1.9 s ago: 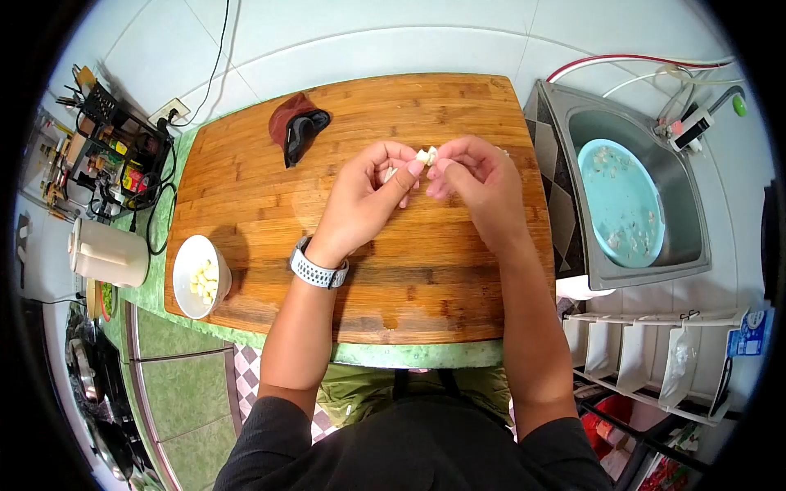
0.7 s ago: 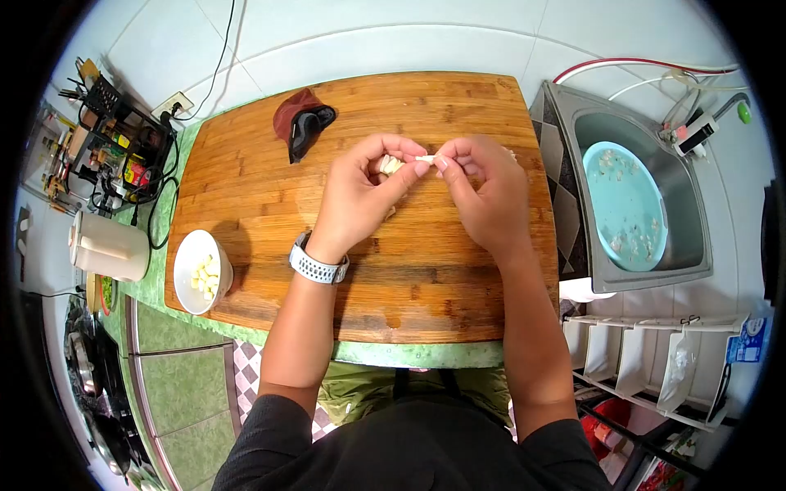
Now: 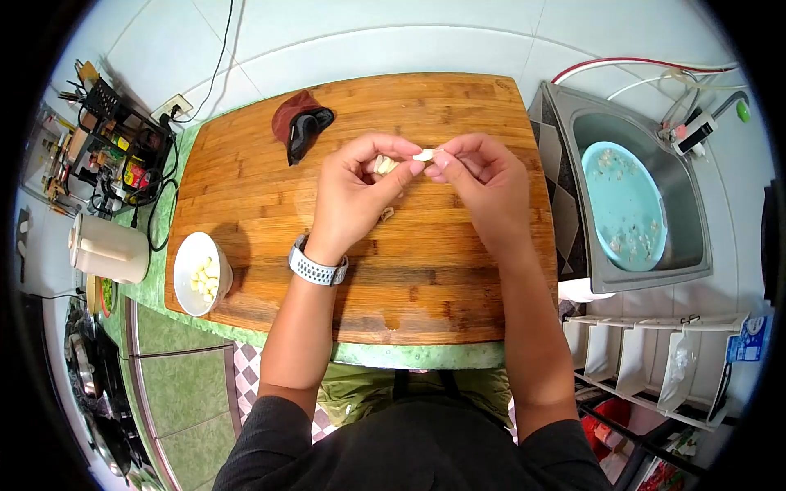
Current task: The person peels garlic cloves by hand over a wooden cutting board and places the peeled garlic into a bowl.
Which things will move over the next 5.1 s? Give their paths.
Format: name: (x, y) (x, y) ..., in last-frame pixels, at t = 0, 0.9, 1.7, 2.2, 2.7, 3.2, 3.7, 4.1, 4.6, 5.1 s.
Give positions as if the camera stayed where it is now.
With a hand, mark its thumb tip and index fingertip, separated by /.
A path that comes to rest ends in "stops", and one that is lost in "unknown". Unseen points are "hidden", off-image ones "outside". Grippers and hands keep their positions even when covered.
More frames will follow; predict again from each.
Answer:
small pale garlic clove: (424, 155) (429, 158) (429, 157) (393, 134) hidden hidden hidden hidden hidden hidden
garlic clove with papery skin: (384, 164) (393, 174) (395, 178) hidden hidden hidden hidden (376, 158) (383, 139) (388, 151)
thin piece of garlic skin: hidden (438, 147) (441, 146) (477, 129) (452, 138) hidden hidden hidden hidden hidden
left hand: (417, 166)/(413, 153) (428, 168)/(432, 155) (428, 168)/(432, 148) (383, 136)/(395, 118) (167, 255)/(168, 243) (181, 242)/(180, 228) (297, 194)/(300, 184) (370, 147)/(391, 137) (385, 146)/(392, 120) (390, 163)/(390, 132)
right hand: (441, 157)/(444, 153) (441, 158)/(451, 155) (444, 158)/(454, 153) (474, 142)/(481, 139) (461, 145)/(467, 147) (497, 399)/(501, 387) (645, 198)/(645, 197) (625, 211)/(619, 205) (636, 175)/(632, 159) (402, 163)/(406, 148)

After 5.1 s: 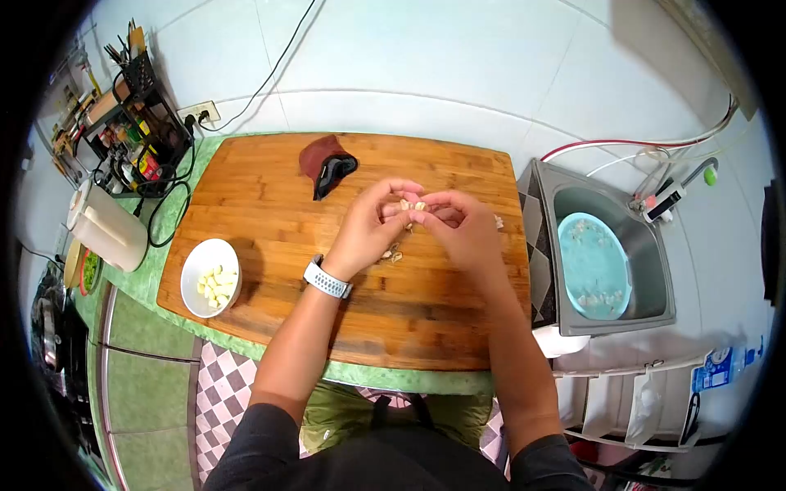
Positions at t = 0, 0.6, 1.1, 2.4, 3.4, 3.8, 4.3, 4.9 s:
garlic clove with papery skin: (414, 205) (430, 206) (430, 209) (431, 209) (436, 212) (430, 214) stops
left hand: (414, 214)/(418, 191) (418, 213)/(422, 197) (418, 214)/(423, 202) (421, 217)/(424, 199) (419, 213)/(420, 207) (420, 220)/(422, 211) stops
right hand: (423, 216)/(427, 205) (444, 211)/(445, 203) (447, 211)/(446, 205) (441, 213)/(442, 210) (435, 218)/(435, 202) (433, 222)/(435, 210) (433, 221)/(433, 211) (433, 224)/(435, 216)

